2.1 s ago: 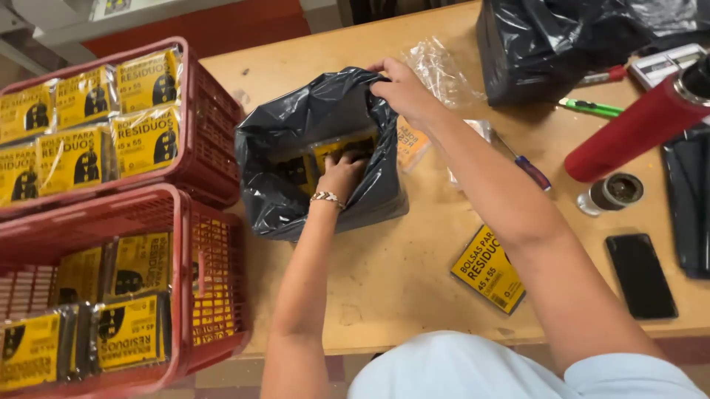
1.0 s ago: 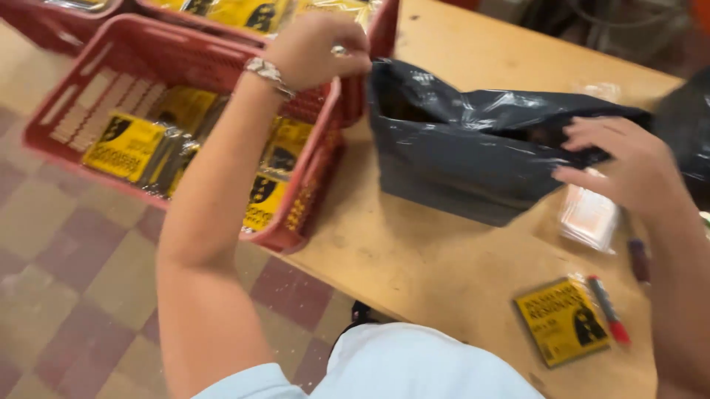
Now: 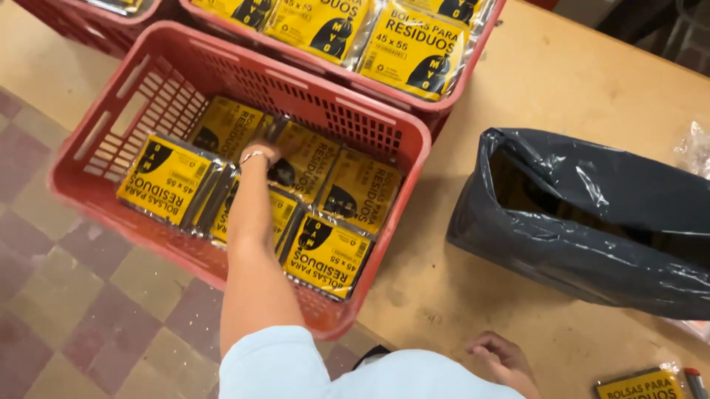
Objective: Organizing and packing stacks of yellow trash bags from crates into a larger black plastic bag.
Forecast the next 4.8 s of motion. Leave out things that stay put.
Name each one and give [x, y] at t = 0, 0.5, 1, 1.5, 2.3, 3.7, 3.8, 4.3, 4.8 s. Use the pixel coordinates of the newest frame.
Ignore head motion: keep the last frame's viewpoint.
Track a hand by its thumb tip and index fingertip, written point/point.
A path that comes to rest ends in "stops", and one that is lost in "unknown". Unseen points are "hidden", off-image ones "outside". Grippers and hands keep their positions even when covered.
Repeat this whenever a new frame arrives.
stack of yellow trash bag packs: [300, 161] [298, 164] [298, 162] [263, 142] [527, 362] outside stops
yellow trash bag pack: hidden hidden hidden hidden hidden outside outside [477, 345] [474, 345]
left hand: [301, 143]/[261, 128] [299, 142]/[283, 146] [295, 156]/[276, 153] [247, 139]/[253, 135] [504, 359]/[493, 353] [565, 386]/[547, 367] [559, 397]/[552, 382] [454, 330]/[446, 306] [543, 378]/[520, 353]
right hand: [475, 346]/[471, 353] [469, 329]/[466, 340] [457, 323]/[455, 331] [454, 324]/[451, 332] [516, 373]/[547, 348] outside outside [537, 387]/[534, 379] outside

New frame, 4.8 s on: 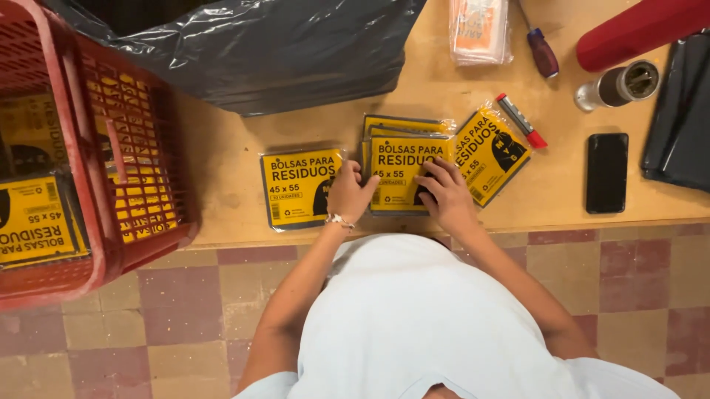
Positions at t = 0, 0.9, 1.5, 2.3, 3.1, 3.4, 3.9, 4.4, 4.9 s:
yellow trash bag pack: [408, 173] [429, 177] [303, 188] [302, 185] hidden hidden hidden hidden hidden
yellow trash bag pack: hidden hidden [402, 180] [412, 165] [304, 186] stops
yellow trash bag pack: hidden hidden hidden hidden [406, 153] [405, 154] [423, 160] [425, 158] [431, 172]
left hand: [379, 177]/[359, 169] [400, 191]/[396, 184] [277, 182]/[254, 167] [393, 161]/[378, 150] [326, 165]/[314, 155] [407, 171]/[383, 140] [411, 163]/[383, 145] [403, 149]/[385, 135] [413, 169]/[404, 155]
right hand: [421, 191]/[417, 179] [450, 181]/[468, 164] [342, 178]/[344, 171] [412, 175]/[411, 147] [408, 164]/[414, 153] [439, 162]/[458, 152] [455, 160]/[457, 162] [457, 161]/[459, 162] [461, 167]/[465, 166]

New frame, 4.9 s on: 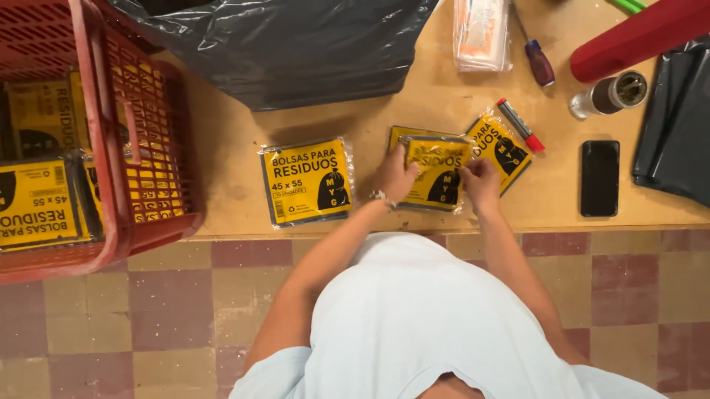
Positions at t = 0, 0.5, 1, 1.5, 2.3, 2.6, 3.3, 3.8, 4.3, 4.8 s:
large black plastic bag: [300, 50] [300, 50] [300, 50] [300, 50] [300, 50] [300, 50] [302, 42] [304, 37] [321, 5] [321, 5]
single yellow trash bag pack: [499, 150] [499, 150] [491, 157] [510, 169] [427, 174] [317, 186] hidden hidden hidden hidden
stack of yellow trash bag packs: [307, 182] [307, 182] [307, 182] [307, 182] [307, 182] [317, 185] [305, 192] [305, 192] [305, 189] [302, 236]
yellow trash bag pack: [433, 172] [306, 183] [309, 186] [309, 186] [309, 186] hidden hidden hidden hidden hidden
left hand: [417, 167]/[408, 154] [274, 177]/[257, 165] [409, 185]/[394, 159] [409, 167]/[397, 164] [396, 181]/[387, 172] [286, 188]/[274, 177] unknown
right hand: [461, 168]/[464, 167] [343, 177]/[346, 174] [501, 158]/[513, 148] [519, 170]/[531, 163] [436, 174]/[438, 162] [343, 185]/[355, 183] unknown

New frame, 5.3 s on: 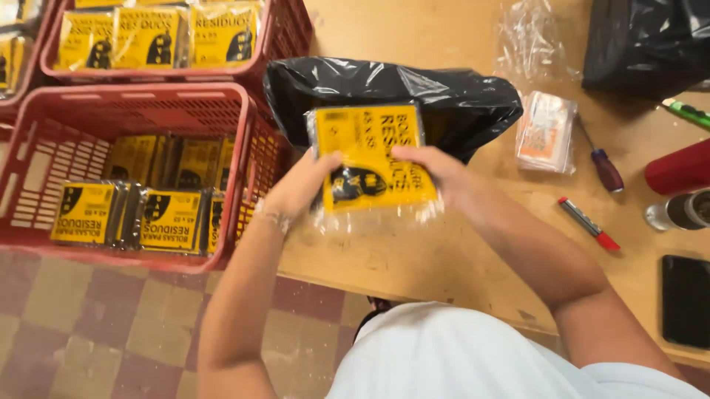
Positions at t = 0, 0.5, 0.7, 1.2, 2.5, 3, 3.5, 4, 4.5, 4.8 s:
large black plastic bag: [405, 98] [405, 98] [390, 111] [385, 103] [398, 118] stops
stack of yellow trash bag packs: [372, 161] [386, 107] [374, 116] [353, 110] hidden hidden hidden hidden hidden hidden
stack of yellow trash bag packs: [171, 221] [171, 221] [171, 221] [171, 221] [171, 221] [172, 216] [169, 219] [163, 218] [138, 204] [125, 157]
left hand: [355, 150]/[344, 137] [364, 98]/[350, 121] [341, 181]/[322, 174] [302, 94]/[293, 105] [126, 208]/[130, 216] [104, 230]/[108, 253] [108, 226]/[116, 252] [99, 227]/[109, 252] [72, 245]/[98, 264] [90, 266]/[115, 253]
right hand: [385, 149]/[379, 156] [396, 97]/[394, 105] [385, 99]/[386, 105] [357, 99]/[368, 103] [284, 171]/[285, 164] [174, 207]/[195, 188] [167, 220]/[179, 210] [165, 221]/[180, 211] [147, 204]/[150, 195] [137, 150]/[151, 121]

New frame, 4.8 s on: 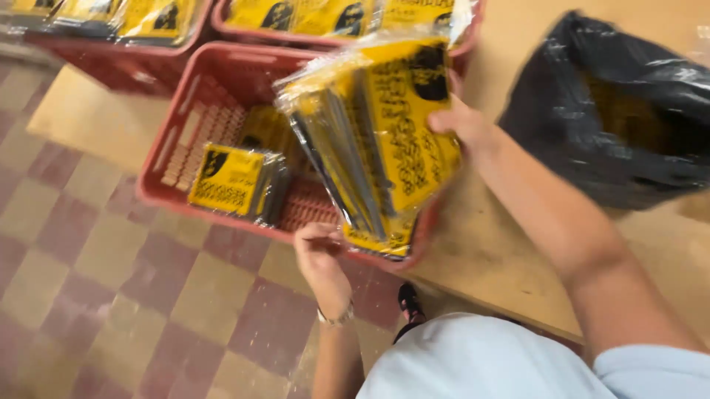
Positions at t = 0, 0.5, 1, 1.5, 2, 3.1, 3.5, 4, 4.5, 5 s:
stack of yellow trash bag packs: [377, 133] [693, 309] [695, 307] [679, 303] [683, 298] stops
yellow trash bag pack: hidden hidden hidden [675, 309] [641, 305] [531, 276] stops
yellow trash bag pack: hidden hidden hidden hidden hidden outside outside [698, 322] [700, 319] [709, 323]
left hand: [321, 248]/[326, 236] [650, 337]/[629, 292] [673, 287]/[652, 250] [663, 308]/[626, 286] [640, 295]/[590, 275] [648, 315]/[629, 297] [680, 337]/[660, 324] [656, 324]/[630, 307] [658, 330]/[641, 318] [673, 324]/[656, 298]
right hand: [398, 127]/[392, 97] [709, 330]/[679, 322] outside outside [708, 324]/outside [692, 334]/[704, 303] outside outside outside outside

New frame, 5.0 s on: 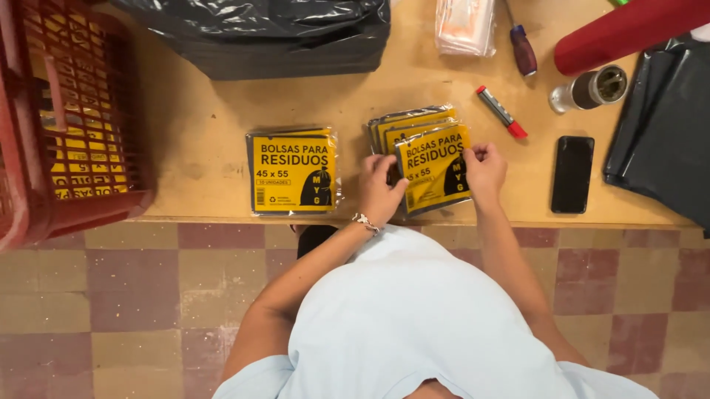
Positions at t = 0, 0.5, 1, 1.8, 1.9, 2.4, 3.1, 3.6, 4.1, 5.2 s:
yellow trash bag pack: [435, 168] [438, 166] [296, 171] [294, 168] [294, 168] [294, 168] hidden hidden hidden hidden
yellow trash bag pack: hidden hidden [418, 153] [425, 153] [427, 151] [411, 160] [293, 169] [293, 169] [293, 169] hidden
yellow trash bag pack: hidden hidden hidden hidden hidden hidden [410, 152] [422, 152] [416, 153] [288, 170]
left hand: [405, 180]/[394, 159] [420, 174]/[410, 164] [268, 159]/[249, 142] [402, 165]/[394, 146] [404, 158]/[392, 140] [384, 162]/[376, 146] [362, 166]/[349, 146] [400, 163]/[389, 143] [394, 163]/[386, 150] [390, 167]/[374, 150]
right hand: [464, 151]/[469, 152] [462, 155]/[468, 147] [338, 164]/[342, 163] [451, 150]/[459, 148] [452, 149]/[459, 149] [431, 152]/[434, 149] [426, 142]/[441, 129] [446, 152]/[455, 144] [428, 150]/[431, 140] [443, 148]/[450, 146]

